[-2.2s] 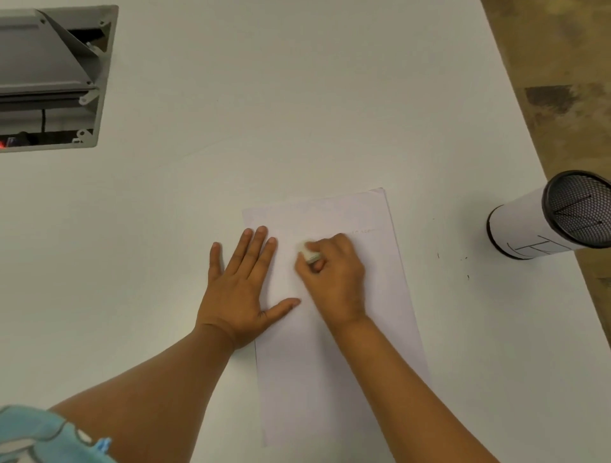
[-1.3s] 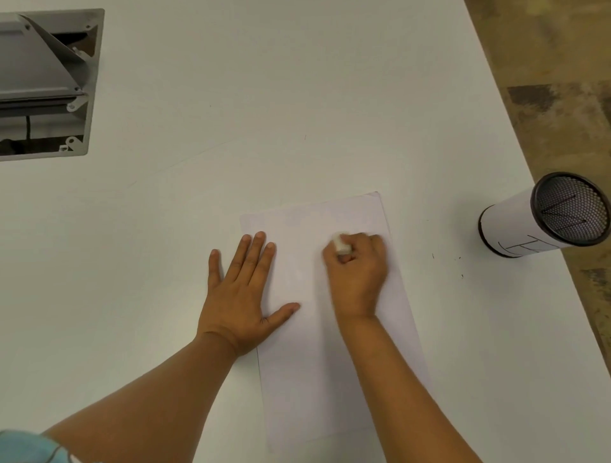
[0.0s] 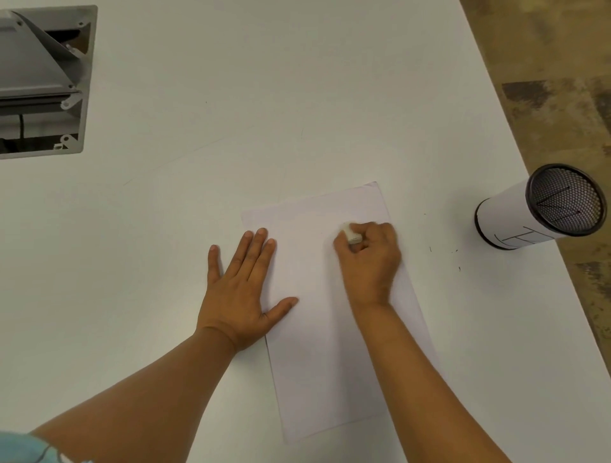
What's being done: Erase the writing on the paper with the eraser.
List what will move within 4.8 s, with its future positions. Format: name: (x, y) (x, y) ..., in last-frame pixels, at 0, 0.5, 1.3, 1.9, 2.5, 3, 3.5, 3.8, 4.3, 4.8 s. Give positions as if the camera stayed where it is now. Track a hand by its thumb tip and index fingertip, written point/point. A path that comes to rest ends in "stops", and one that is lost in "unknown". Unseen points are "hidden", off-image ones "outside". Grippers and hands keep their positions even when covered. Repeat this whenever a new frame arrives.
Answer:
small white eraser: (351, 233) (322, 239) (380, 227) (345, 242) (378, 232) (359, 245) (357, 220) (358, 224) (381, 208) (374, 219)
left hand: (293, 288)/(268, 239) (292, 287)/(267, 238) (292, 288)/(266, 238) (292, 288)/(267, 237) (321, 303)/(313, 251) (360, 316)/(353, 269) (360, 312)/(350, 265) (361, 312)/(353, 265) stops
right hand: (333, 237)/(340, 233) (311, 240)/(318, 235) (377, 224)/(382, 228) (340, 242)/(347, 236) (366, 230)/(375, 231) (350, 239)/(356, 237) (352, 217)/(356, 213) (353, 218)/(358, 213) (377, 201)/(383, 199) (365, 221)/(372, 217)

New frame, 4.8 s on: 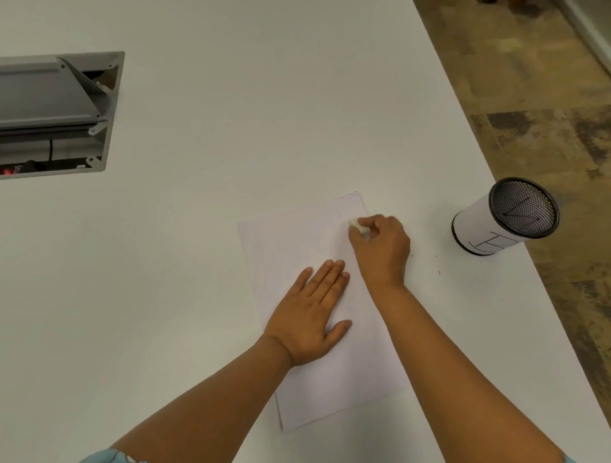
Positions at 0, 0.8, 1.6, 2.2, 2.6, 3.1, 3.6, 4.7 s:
small white eraser: (360, 227) (413, 262) (402, 263) (425, 237) (391, 245) (287, 259) (318, 240) (351, 241)
left hand: (351, 312)/(345, 269) (270, 273)/(241, 238) (273, 279)/(245, 244) (272, 279)/(245, 245) (274, 279)/(247, 244) (300, 319)/(262, 229) (301, 321)/(263, 230) (302, 323)/(263, 229)
right hand: (352, 229)/(358, 226) (418, 254)/(404, 244) (368, 252)/(376, 259) (429, 217)/(427, 215) (379, 228)/(374, 230) (283, 258)/(288, 245) (300, 245)/(307, 237) (343, 242)/(350, 237)

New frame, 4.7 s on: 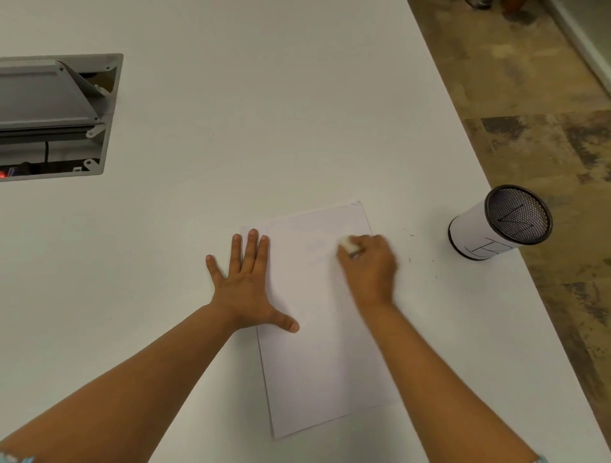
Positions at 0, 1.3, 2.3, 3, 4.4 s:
small white eraser: (349, 246) (313, 245) (346, 299) (350, 289) (356, 272)
right hand: (341, 247)/(349, 242) (329, 242)/(313, 235) (346, 296)/(354, 282) (343, 289)/(351, 281) (359, 271)/(344, 262)

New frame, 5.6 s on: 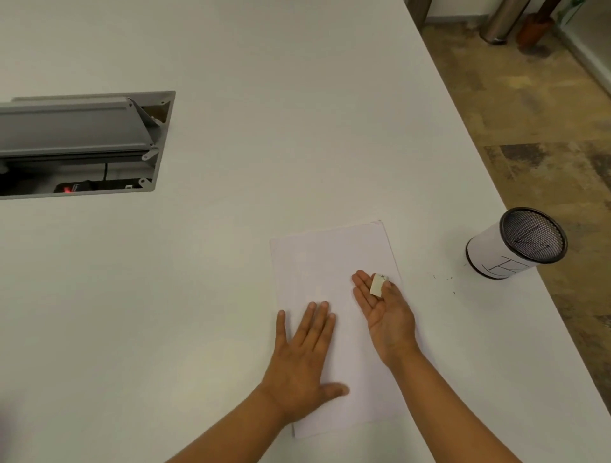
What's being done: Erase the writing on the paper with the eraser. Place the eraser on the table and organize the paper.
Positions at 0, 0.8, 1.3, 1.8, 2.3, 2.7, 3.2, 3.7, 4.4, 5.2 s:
small white eraser: (379, 284) (394, 247) (367, 249) (396, 306) (402, 322) (405, 320) (407, 319) (486, 425) (389, 423) hidden
white paper sheets: (344, 324) (344, 324) (344, 324) (344, 324) (340, 336) (341, 337) (344, 338) (338, 329) (333, 324) (330, 305)
left hand: (350, 389)/(326, 321) (337, 374)/(327, 323) (337, 372)/(327, 321) (308, 319)/(276, 297) (302, 322)/(268, 308) (307, 313)/(282, 313) (301, 326)/(279, 312) (294, 309)/(279, 313) (324, 229)/(315, 218) (362, 308)/(343, 284)
right hand: (383, 283)/(368, 272) (389, 236)/(388, 237) (376, 243)/(371, 241) (398, 306)/(403, 297) (404, 324)/(409, 305) (406, 324)/(406, 307) (411, 323)/(409, 305) (478, 423)/(466, 422) (391, 416)/(377, 413) (447, 342)/(442, 344)

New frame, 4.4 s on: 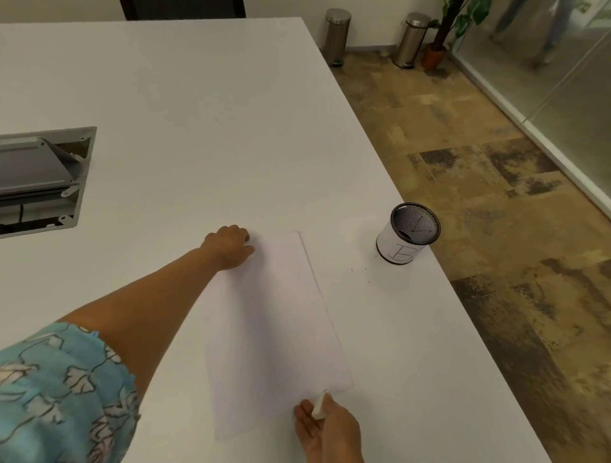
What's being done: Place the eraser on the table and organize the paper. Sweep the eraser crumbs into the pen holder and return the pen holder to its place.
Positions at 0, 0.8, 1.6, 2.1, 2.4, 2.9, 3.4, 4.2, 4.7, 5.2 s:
small white eraser: (321, 406) hidden (322, 241) stops
white paper sheets: (272, 329) (261, 310) stops
black mesh pen holder with white label: (408, 234) (408, 234) (408, 234) (408, 234) (408, 234) (408, 234) (408, 234) (474, 242) (448, 264) (457, 248)
left hand: (252, 243)/(245, 234) (288, 307)/(273, 290) (336, 374)/(327, 334) (333, 357)/(321, 322) (338, 357)/(324, 321) (343, 359)/(328, 320) (388, 319)/(336, 300) (457, 260)/(430, 225) (435, 262)/(379, 246) (494, 249)/(472, 221)
right hand: (320, 398)/(309, 398) (358, 323)/(354, 325) (333, 240)/(327, 239) (335, 251)/(327, 234) (328, 297)/(342, 273) (370, 320)/(392, 294) (387, 261)/(448, 232) (454, 253)/(492, 220) (438, 278)/(458, 245) (453, 251)/(462, 229)

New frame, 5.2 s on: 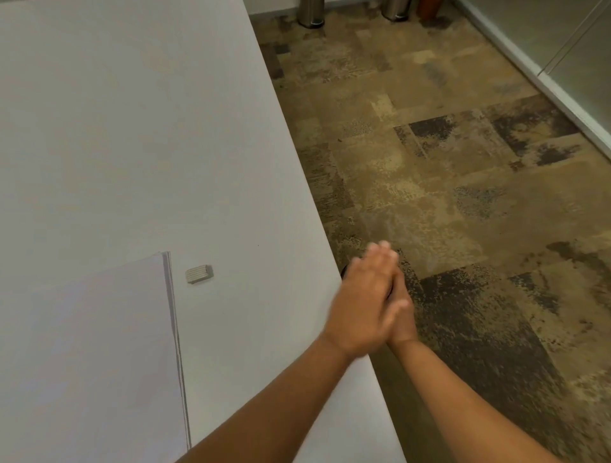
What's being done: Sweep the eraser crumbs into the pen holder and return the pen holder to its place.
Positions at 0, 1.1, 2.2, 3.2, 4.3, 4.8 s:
black mesh pen holder with white label: (368, 279) (366, 276) (367, 275) (375, 291) (269, 242) (256, 235)
left hand: (402, 289)/(383, 245) (326, 279)/(283, 262) (330, 252)/(297, 223) (304, 325)/(259, 310) (248, 347)/(224, 302) (135, 343)/(109, 308)
right hand: (353, 289)/(374, 253) (350, 296)/(381, 256) (347, 294)/(385, 255) (355, 310)/(395, 268) (243, 250)/(301, 209) (236, 239)/(290, 201)

